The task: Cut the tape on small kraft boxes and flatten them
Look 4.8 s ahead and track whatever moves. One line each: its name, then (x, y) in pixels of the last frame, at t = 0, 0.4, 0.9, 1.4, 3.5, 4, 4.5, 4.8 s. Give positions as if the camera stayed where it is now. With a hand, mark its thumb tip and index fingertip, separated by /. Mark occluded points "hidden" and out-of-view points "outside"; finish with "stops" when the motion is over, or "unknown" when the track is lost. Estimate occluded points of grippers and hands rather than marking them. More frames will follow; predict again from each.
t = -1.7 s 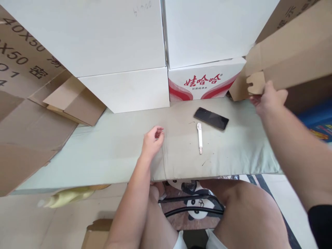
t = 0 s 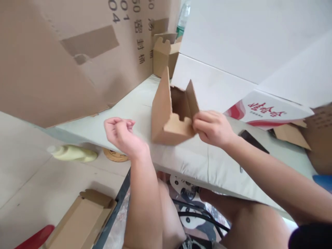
small kraft box: (174, 112) (227, 166) (222, 151) (217, 155) (234, 141) (234, 144) (240, 147) (241, 148)
white utility knife: (241, 168) (241, 168) (241, 168) (241, 168) hidden hidden (262, 152) outside
left hand: (126, 124)/(123, 125) (217, 119)/(217, 125) (229, 118)/(217, 120) (223, 125)/(217, 122) (234, 138)/(229, 142) (252, 155)/(245, 141) (248, 154)/(248, 148) (250, 155)/(248, 148)
right hand: (201, 124)/(197, 132) (284, 191)/(265, 185) (274, 176)/(265, 162) (271, 171)/(237, 149) (275, 154)/(259, 140) (269, 148)/(254, 137) (241, 155)/(241, 151) (282, 149)/(281, 149)

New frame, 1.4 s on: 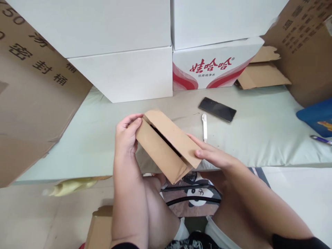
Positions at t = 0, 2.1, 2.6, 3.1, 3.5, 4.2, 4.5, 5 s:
small kraft box: (167, 145) (186, 121) (183, 126) (188, 127) stops
white utility knife: (204, 127) hidden hidden (204, 124) (229, 108) (228, 106) (220, 107) (215, 103)
left hand: (144, 119)/(141, 117) (171, 123)/(177, 127) (176, 140)/(177, 124) (177, 139)/(182, 130) (178, 140)/(182, 130) (179, 140)/(181, 125) (180, 139)/(181, 125) (181, 141)/(183, 127)
right hand: (193, 152)/(177, 134) (199, 128)/(194, 115) (199, 122)/(195, 111) (201, 132)/(204, 125) (222, 112)/(224, 113) (202, 125)/(203, 121) (197, 124)/(197, 117) (195, 120)/(195, 113)

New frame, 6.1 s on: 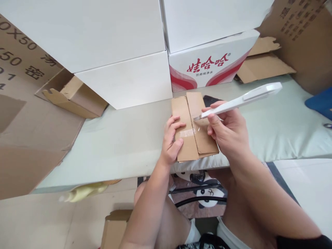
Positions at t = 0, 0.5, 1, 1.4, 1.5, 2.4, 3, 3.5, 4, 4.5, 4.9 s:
white utility knife: (239, 102) (220, 100) (217, 99) (219, 99) (218, 98) (219, 101) (210, 100) (233, 130) (213, 143) (214, 140) (216, 144)
left hand: (184, 140)/(185, 127) (184, 141)/(184, 127) (184, 141)/(184, 127) (184, 141)/(184, 127) (183, 141)/(184, 127) (196, 145)/(186, 127) (196, 145)/(189, 127) (197, 148)/(188, 129) (199, 149)/(188, 129) (196, 144)/(187, 129) (194, 143)/(184, 127)
right hand: (207, 111)/(210, 107) (198, 118)/(197, 111) (198, 118)/(199, 106) (197, 121)/(196, 108) (199, 119)/(198, 107) (199, 118)/(201, 113) (192, 128)/(192, 113) (212, 124)/(224, 125) (196, 161)/(199, 144) (197, 158)/(196, 137) (198, 146)/(201, 138)

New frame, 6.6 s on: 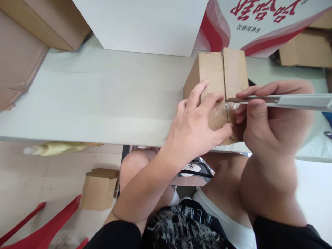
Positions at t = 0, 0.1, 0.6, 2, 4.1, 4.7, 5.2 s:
small kraft box: (220, 95) (221, 96) (220, 96) (219, 92) (215, 134) (231, 136) (200, 122)
white utility knife: (288, 102) (288, 102) (286, 104) outside hidden hidden hidden
left hand: (228, 126)/(224, 102) (228, 126)/(224, 101) (218, 113)/(226, 101) (209, 130)/(215, 100) unknown
right hand: (248, 100)/(256, 98) (245, 100)/(252, 98) (246, 104)/(243, 105) (316, 82)/(309, 93) (277, 90)/(277, 97) (281, 89)/(280, 98) (268, 83)/(256, 91)

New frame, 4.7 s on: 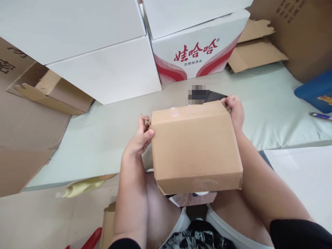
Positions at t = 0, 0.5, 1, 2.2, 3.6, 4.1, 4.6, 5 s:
small kraft box: (196, 147) (175, 140) (162, 112) (174, 102) outside (306, 2) (254, 51) (254, 51)
left hand: (156, 130)/(150, 122) (139, 120)/(130, 120) (126, 112)/(137, 114) (131, 111)/(129, 117) (135, 112)/(130, 112) (157, 114)/(155, 118) (147, 114)/(148, 120) (89, 132)/(93, 140)
right hand: (225, 100)/(229, 105) (215, 97)/(213, 104) (206, 110)/(207, 97) (165, 180)/(162, 174) (318, 91)/outside (285, 24)/(283, 26) (206, 99)/(219, 103) (118, 117)/(122, 119)

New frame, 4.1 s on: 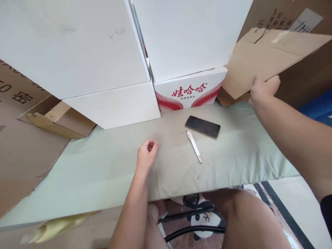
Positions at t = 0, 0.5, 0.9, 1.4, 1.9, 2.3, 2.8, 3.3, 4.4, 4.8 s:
small kraft box: (270, 61) (239, 88) stops
small kraft box: (60, 118) (60, 118) (60, 118) (54, 124) (147, 185) (149, 183) (155, 175) (158, 172) (151, 183) (154, 150)
left hand: (158, 143)/(156, 146) (148, 144)/(148, 149) (90, 161)/(92, 171) (35, 192)/(34, 201) (67, 169)/(77, 163) (126, 143)/(125, 141) (121, 147)/(130, 145) (123, 144)/(136, 151) (136, 147)/(131, 145) unknown
right hand: (258, 76)/(257, 76) (202, 129)/(214, 134) (120, 146)/(124, 146) (41, 140)/(41, 139) (177, 213)/(168, 217) (167, 219)/(165, 217) (166, 217)/(176, 190) (168, 202)/(171, 181) (168, 168)/(166, 162) (190, 150)/(176, 141)

